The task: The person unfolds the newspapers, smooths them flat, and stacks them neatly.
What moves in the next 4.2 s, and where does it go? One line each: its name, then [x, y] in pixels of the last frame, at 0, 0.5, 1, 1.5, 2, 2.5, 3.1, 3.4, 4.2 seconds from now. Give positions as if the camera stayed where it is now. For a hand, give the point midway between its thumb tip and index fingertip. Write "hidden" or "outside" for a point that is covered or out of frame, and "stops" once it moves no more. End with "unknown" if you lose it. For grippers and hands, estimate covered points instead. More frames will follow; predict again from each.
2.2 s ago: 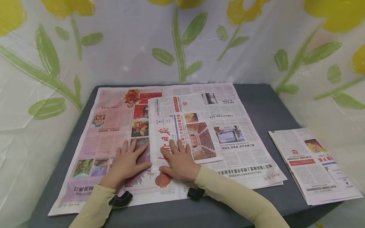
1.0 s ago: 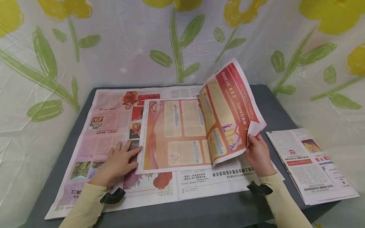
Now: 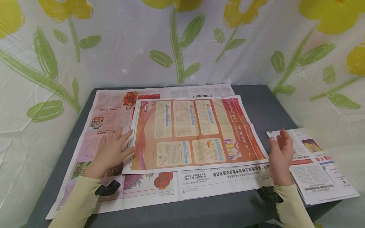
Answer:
newspaper with orange page: [196, 133] [196, 133] [194, 134] [173, 142] [166, 137] [162, 135] stops
left hand: [133, 140] [162, 129] [161, 132] [158, 163] [157, 168] [156, 166] [153, 165] [126, 158] [113, 160]

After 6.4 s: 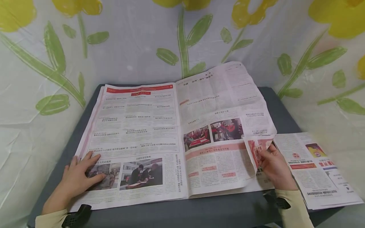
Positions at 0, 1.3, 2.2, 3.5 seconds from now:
newspaper with orange page: hidden [180, 134] [153, 131] [153, 131]
left hand: [100, 164] [98, 155] unknown

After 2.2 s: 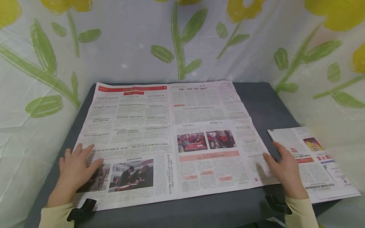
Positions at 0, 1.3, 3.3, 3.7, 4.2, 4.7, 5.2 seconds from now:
newspaper with orange page and small hole: [313, 162] [313, 162] hidden [175, 132] [174, 139] stops
right hand: [263, 149] [233, 152] unknown

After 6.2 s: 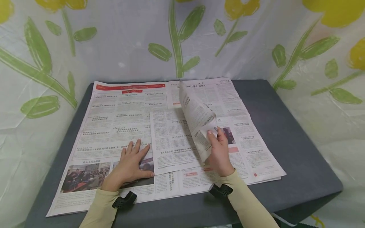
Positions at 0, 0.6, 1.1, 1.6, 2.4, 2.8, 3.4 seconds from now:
newspaper with orange page and small hole: [188, 134] [194, 136] [191, 136] [191, 137] [184, 133] [181, 130] [181, 128]
right hand: [205, 127] [233, 136] [228, 138] [204, 154] [205, 125] [207, 124] [209, 121]

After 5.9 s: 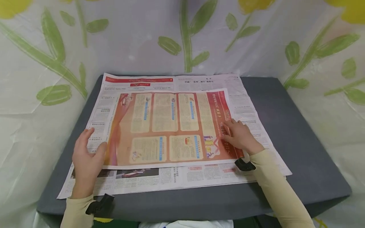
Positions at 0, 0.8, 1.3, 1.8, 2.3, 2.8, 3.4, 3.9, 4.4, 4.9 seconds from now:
newspaper with orange page and small hole: [170, 127] [173, 128] [170, 129] [167, 136] [174, 133] [180, 131] [182, 126] stops
left hand: [98, 134] [166, 127] [161, 132] [162, 145] [174, 154] [185, 154] [191, 146] [211, 149] [221, 155] [214, 146]

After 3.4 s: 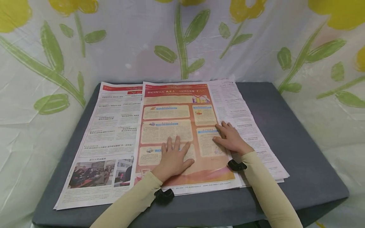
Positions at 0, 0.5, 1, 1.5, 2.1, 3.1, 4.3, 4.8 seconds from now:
left hand: [189, 151] [209, 154] [219, 159] [211, 151] [204, 155] [137, 162] [127, 164] [151, 162]
right hand: [211, 130] [214, 130] [216, 127] [220, 125] [217, 127] [146, 154] [132, 159] [157, 130]

